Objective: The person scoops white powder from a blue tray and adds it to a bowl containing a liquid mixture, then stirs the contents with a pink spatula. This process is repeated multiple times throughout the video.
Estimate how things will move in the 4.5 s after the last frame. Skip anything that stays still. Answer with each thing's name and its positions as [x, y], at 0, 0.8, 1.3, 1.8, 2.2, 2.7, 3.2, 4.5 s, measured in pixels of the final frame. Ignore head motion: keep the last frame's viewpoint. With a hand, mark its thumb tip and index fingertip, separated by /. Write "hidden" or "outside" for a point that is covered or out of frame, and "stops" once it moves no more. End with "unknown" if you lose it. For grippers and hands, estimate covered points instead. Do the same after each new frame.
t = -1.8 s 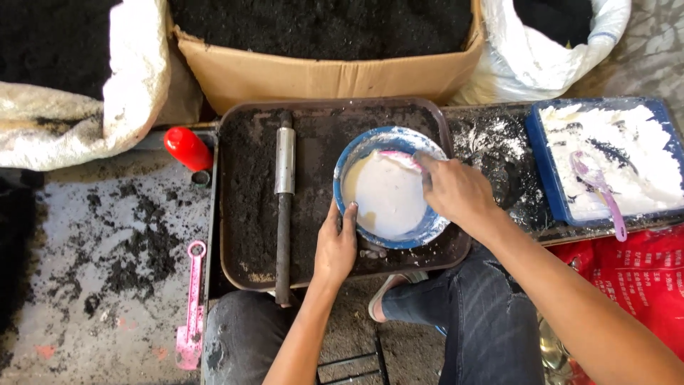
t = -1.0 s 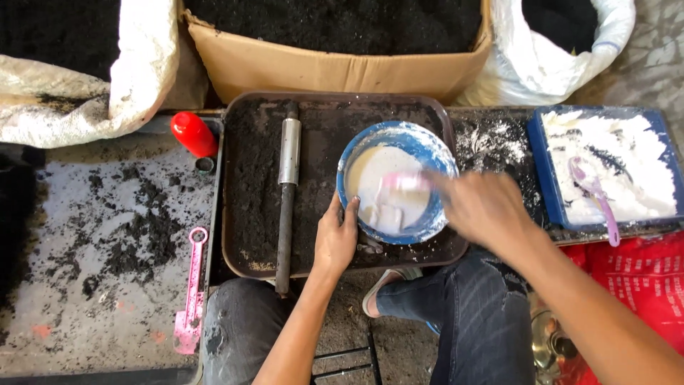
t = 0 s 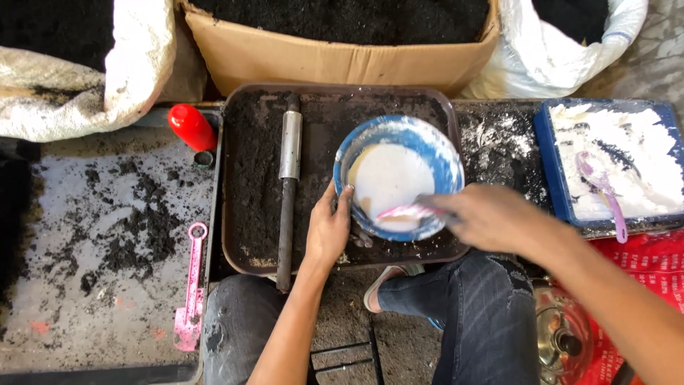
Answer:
pink spatula: [415, 212] [426, 199] [423, 165] [396, 168] [398, 210] [412, 146] [387, 187] [388, 192]
left hand: [355, 183]/[344, 173] [350, 187]/[335, 179] [351, 190]/[337, 179] [353, 187]/[338, 179] [348, 188]/[338, 178] [357, 185]/[341, 174] [338, 186]/[333, 177] [343, 179]/[335, 171]
right hand: [443, 218]/[425, 206] [440, 218]/[429, 203] [459, 191]/[435, 174] [406, 190]/[394, 174] [422, 221]/[405, 210] [430, 170]/[418, 165] [399, 199]/[381, 190] [395, 209]/[381, 195]

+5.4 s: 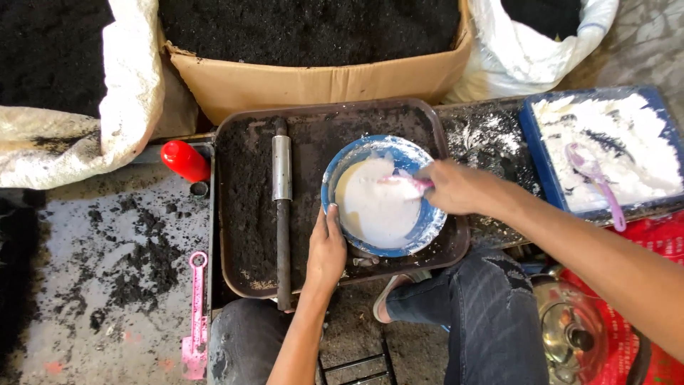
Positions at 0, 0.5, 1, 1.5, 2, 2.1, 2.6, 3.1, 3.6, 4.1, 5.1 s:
pink spatula: [415, 184] [386, 218] [402, 163] [382, 218] [416, 175] [408, 162] [396, 214] [388, 166] [392, 167] [419, 208] [488, 188]
blue mixing bowl: [384, 196] [384, 194] [385, 194] [383, 197] [381, 195] [382, 196] [381, 198] [381, 199] [392, 194] [387, 197] [419, 190]
left hand: [333, 207]/[326, 203] [333, 202]/[326, 199] [334, 203]/[328, 199] [329, 198]/[326, 193] [326, 203]/[320, 196] [326, 205]/[321, 197] [329, 205]/[321, 199] [336, 207]/[326, 200] [366, 224]/[338, 211] [368, 221]/[340, 208] [420, 163]/[413, 164]
right hand: [429, 202]/[420, 197] [394, 225]/[386, 213] [415, 182]/[405, 170] [394, 233]/[379, 218] [461, 175]/[433, 168] [442, 172]/[429, 167] [406, 234]/[397, 217] [412, 165]/[414, 169] [411, 161]/[419, 169] [435, 206]/[426, 202] [411, 133]/[402, 149]

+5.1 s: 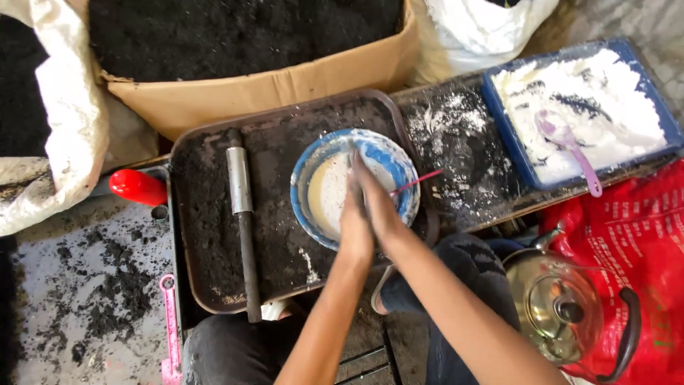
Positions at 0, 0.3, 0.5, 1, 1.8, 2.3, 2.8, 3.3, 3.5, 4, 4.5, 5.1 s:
pink spatula: [411, 184] [411, 184] [411, 184] [377, 207] [359, 156] [323, 189] [362, 180] [320, 178] [316, 200] [358, 177] [337, 179] [349, 233]
blue mixing bowl: [355, 190] [355, 190] [355, 190] [355, 190] [326, 190] [320, 192] [324, 197] [319, 194] [321, 193] [330, 200] stops
left hand: [351, 168]/[356, 167] [345, 153]/[350, 151] [374, 159]/[357, 147] [304, 215]/[287, 211] [299, 235]/[275, 212] [281, 214]/[271, 198] [284, 219]/[275, 202] [279, 212]/[272, 196] [274, 209]/[270, 195] [283, 215]/[277, 200] [280, 209]/[278, 197] [280, 210]/[272, 196]
right hand: [330, 141]/[343, 153] [352, 129]/[353, 131] [346, 137]/[340, 137] [396, 210]/[392, 193] [387, 167]/[382, 162] [343, 192]/[336, 186] [398, 184]/[381, 177] [334, 187]/[339, 183] [336, 206]/[329, 199] [392, 178]/[382, 172] [350, 194]/[360, 195] [382, 222]/[358, 221]

